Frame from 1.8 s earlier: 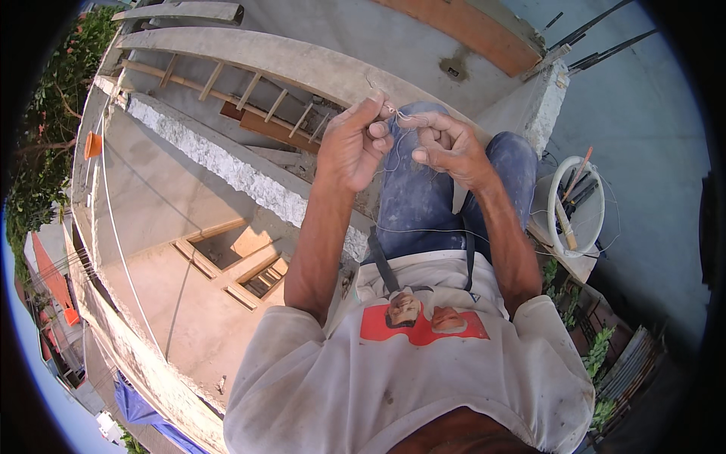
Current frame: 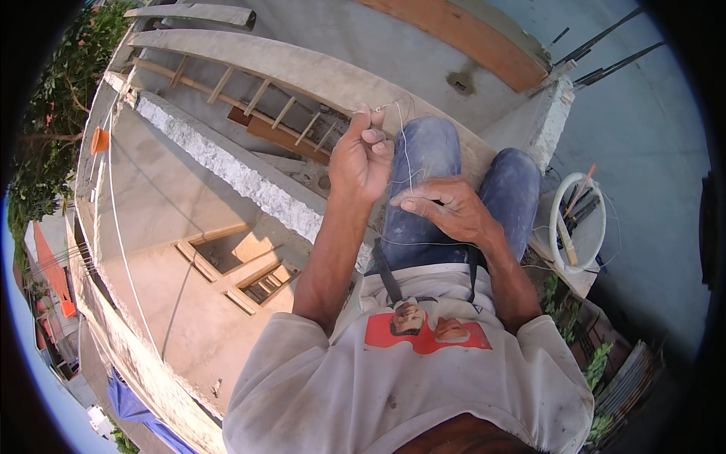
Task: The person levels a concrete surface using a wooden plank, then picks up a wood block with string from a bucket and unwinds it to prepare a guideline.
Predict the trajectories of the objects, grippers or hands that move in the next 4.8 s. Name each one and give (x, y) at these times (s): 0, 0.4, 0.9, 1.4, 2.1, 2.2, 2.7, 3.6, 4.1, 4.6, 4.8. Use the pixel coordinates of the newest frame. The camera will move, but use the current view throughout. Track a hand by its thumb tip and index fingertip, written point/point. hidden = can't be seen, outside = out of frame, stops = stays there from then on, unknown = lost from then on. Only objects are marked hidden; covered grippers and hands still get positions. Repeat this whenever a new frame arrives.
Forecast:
thin white string: (402, 127) (409, 125) (424, 137) (422, 140) (441, 111) (447, 111) (446, 113) (434, 115) (434, 136) (435, 129) (426, 127)
left hand: (359, 107)/(365, 110) (365, 108)/(372, 113) (397, 116)/(400, 118) (423, 140)/(407, 113) (440, 150)/(423, 108) (443, 148)/(427, 109) (435, 138)/(444, 144) (432, 135)/(438, 138) (408, 148)/(406, 146) (409, 125)/(424, 118) (399, 121)/(410, 113)
right hand: (407, 207)/(400, 199) (456, 154)/(455, 143) (444, 139)/(443, 138) (437, 139)/(436, 136) (460, 122)/(457, 127) (463, 119)/(459, 124) (466, 119)/(460, 123) (454, 124)/(454, 128) (458, 132)/(458, 133) (466, 131)/(452, 133) (437, 156)/(429, 157)

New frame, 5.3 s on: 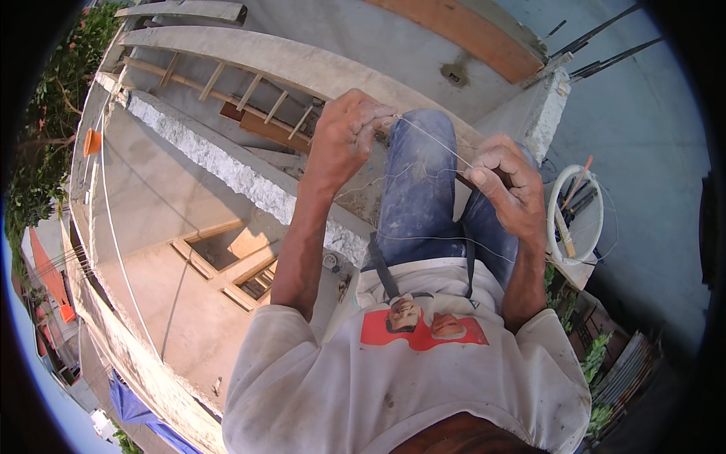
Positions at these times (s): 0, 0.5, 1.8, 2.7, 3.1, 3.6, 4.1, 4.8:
thin white string: (427, 135) (436, 115) (423, 129) (449, 149) (456, 144) (469, 138) (469, 137) (478, 145)
left hand: (379, 120)/(392, 109) (391, 123)/(401, 116) (392, 107)/(392, 99) (415, 156)/(417, 155) (418, 147)/(421, 141) (433, 148)/(437, 140) (446, 152)/(448, 147) (442, 155)/(449, 150)
right hand: (473, 172)/(474, 172) (497, 117)/(491, 118) (464, 185)/(458, 184) (527, 129)/(511, 126) (541, 139)/(523, 137) (520, 137)/(511, 132) (482, 133)/(479, 128) (539, 105)/(540, 99)

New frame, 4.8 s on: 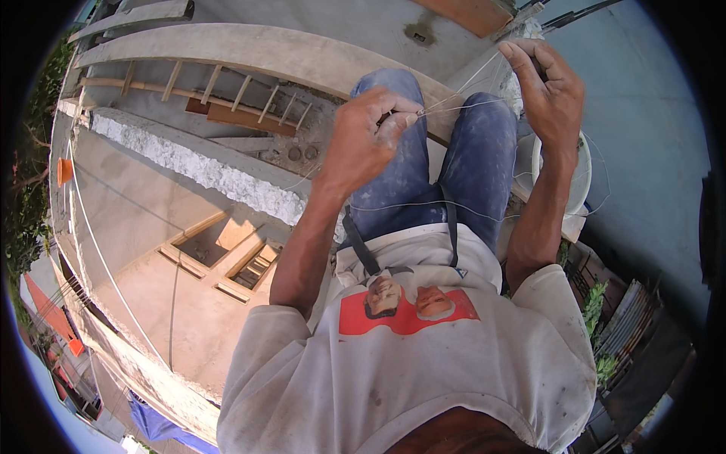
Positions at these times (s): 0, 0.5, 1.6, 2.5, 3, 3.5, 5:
thin white string: (445, 100) (450, 101) (427, 127) (396, 114) (367, 116) (390, 78) (421, 87)
left hand: (406, 116)/(413, 109) (402, 111)/(418, 106) (427, 138)/(421, 132) (379, 113)/(409, 111) (345, 88)/(356, 74) (346, 96)/(351, 76) (373, 108)/(380, 95)
right hand: (510, 51)/(511, 45) (515, 60)/(514, 56) (445, 132)/(448, 125) (413, 132)/(409, 96) (383, 178)/(372, 164) (468, 106)/(436, 97) (514, 72)/(481, 61)

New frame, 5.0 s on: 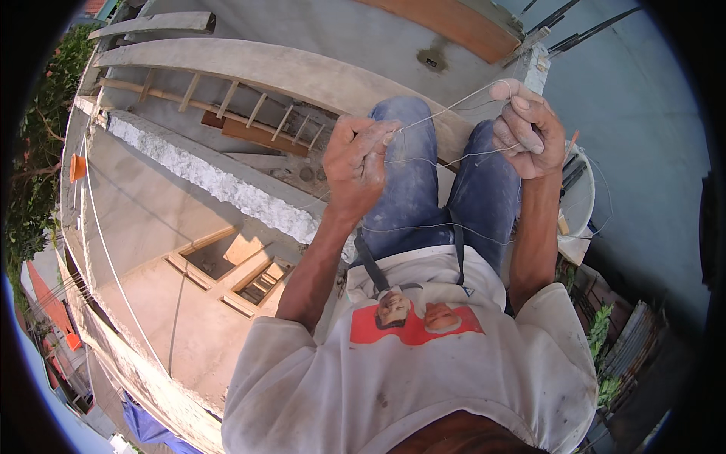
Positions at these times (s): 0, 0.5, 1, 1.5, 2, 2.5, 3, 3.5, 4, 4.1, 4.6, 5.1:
thin white string: (433, 116) (439, 130) (422, 124) (437, 134) (434, 137) (426, 155) (412, 130) (400, 158) (388, 120) (392, 115) (412, 124) (407, 148)
left hand: (388, 134)/(396, 122) (385, 152)/(404, 138) (379, 139)/(387, 126) (388, 151)/(404, 139) (388, 139)/(397, 126) (393, 132)/(398, 117) (383, 134)/(382, 130) (376, 132)/(375, 126) (343, 121)/(354, 107) (344, 122)/(356, 100) (363, 128)/(391, 117) (381, 152)/(375, 125)
right hand: (519, 102)/(488, 91) (511, 103)/(504, 107) (497, 122)/(495, 128) (496, 98)/(482, 94) (520, 147)/(502, 153) (473, 200)/(450, 202) (451, 151)/(438, 155) (446, 196)/(418, 192) (455, 145)/(442, 148) (465, 138)/(453, 140) (487, 130)/(459, 128) (448, 129)/(408, 123)

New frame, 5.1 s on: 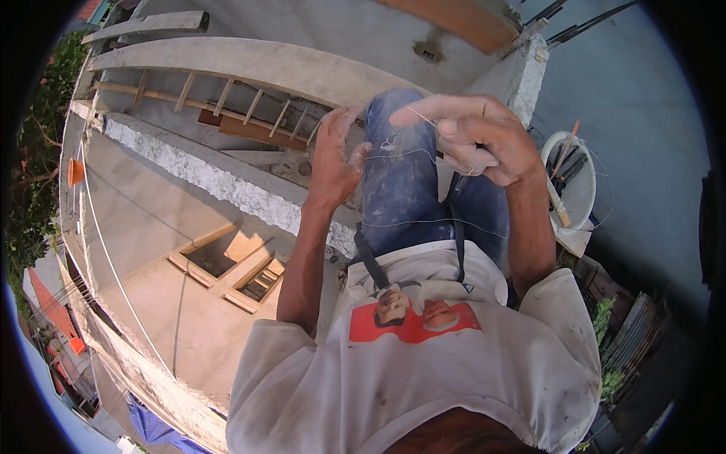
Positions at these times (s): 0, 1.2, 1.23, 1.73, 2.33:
thin white string: (404, 143) (413, 88) (415, 90) (421, 96) (422, 109)
left hand: (378, 146)/(372, 120) (400, 95)/(404, 91) (398, 95)/(400, 87) (398, 104)/(402, 85) (411, 120)/(427, 125)
right hand: (446, 123)/(405, 117) (518, 95)/(528, 79) (516, 92)/(530, 76) (438, 98)/(438, 89) (447, 97)/(450, 92)

